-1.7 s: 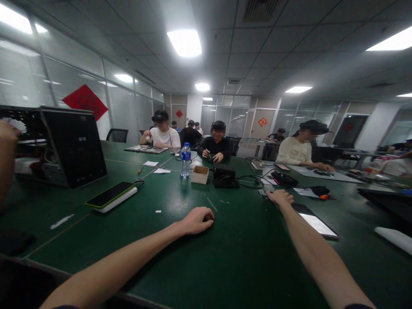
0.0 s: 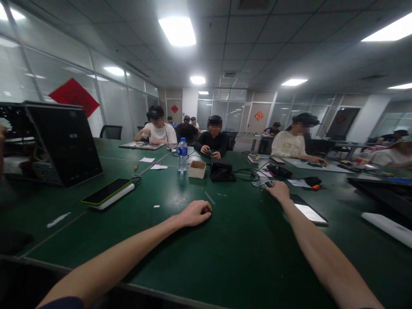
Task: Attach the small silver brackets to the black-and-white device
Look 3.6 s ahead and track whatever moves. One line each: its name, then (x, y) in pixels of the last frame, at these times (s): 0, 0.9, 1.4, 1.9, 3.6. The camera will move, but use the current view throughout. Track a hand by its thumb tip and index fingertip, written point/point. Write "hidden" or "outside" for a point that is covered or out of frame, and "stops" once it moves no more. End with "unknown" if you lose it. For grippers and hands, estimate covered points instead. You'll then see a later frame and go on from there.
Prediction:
black-and-white oblong device: (270, 185) (269, 190) (270, 189) (270, 188) (219, 232)
right hand: (267, 187)/(271, 187) (265, 181)/(269, 188) (268, 180)/(267, 185) (268, 181)/(268, 188) (211, 229)/(217, 223)

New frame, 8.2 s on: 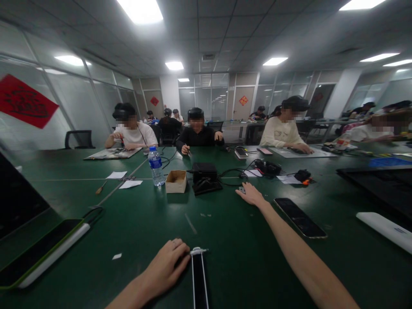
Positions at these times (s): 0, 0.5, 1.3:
bunch of small silver brackets and screws: (243, 191) (244, 194) (240, 209)
right hand: (237, 190)/(244, 184) (239, 192)/(242, 186) (234, 207)/(238, 198)

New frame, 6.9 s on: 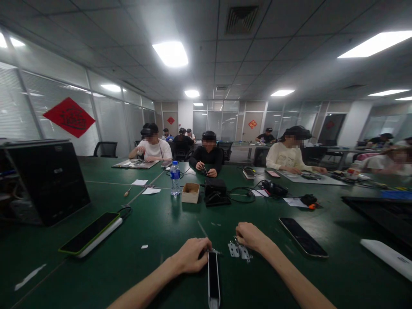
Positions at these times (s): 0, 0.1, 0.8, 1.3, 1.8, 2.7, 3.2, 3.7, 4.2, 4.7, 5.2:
right hand: (240, 236)/(239, 241) (240, 236)/(240, 241) (246, 231)/(242, 232) (240, 238)/(238, 240) (241, 237)/(240, 241) (242, 236)/(239, 237) (223, 255)/(219, 256) stops

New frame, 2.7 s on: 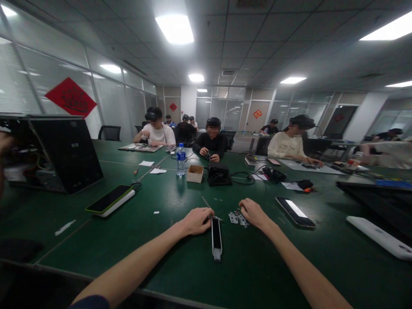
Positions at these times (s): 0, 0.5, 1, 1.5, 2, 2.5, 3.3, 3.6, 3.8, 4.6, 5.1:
right hand: (241, 207)/(238, 209) (224, 220)/(220, 221) (223, 218)/(219, 221) (223, 219)/(219, 220) (223, 221)/(219, 221) (224, 220)/(220, 221) (237, 208)/(233, 207) (242, 209)/(239, 209) (242, 208)/(242, 211) (228, 221)/(225, 220) (225, 220)/(222, 221)

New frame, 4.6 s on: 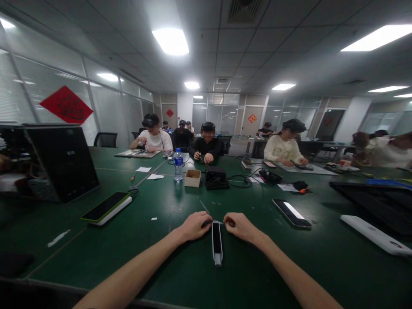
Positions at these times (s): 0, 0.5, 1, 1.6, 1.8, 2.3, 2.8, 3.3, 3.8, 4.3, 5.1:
right hand: (227, 226)/(224, 226) (223, 226)/(220, 227) (221, 226)/(216, 224) (221, 227)/(217, 225) (221, 226)/(217, 225) (222, 227)/(217, 225) (236, 215)/(231, 213) (250, 220)/(246, 220) (248, 222)/(246, 224) (241, 215)/(238, 215) (242, 217)/(240, 218)

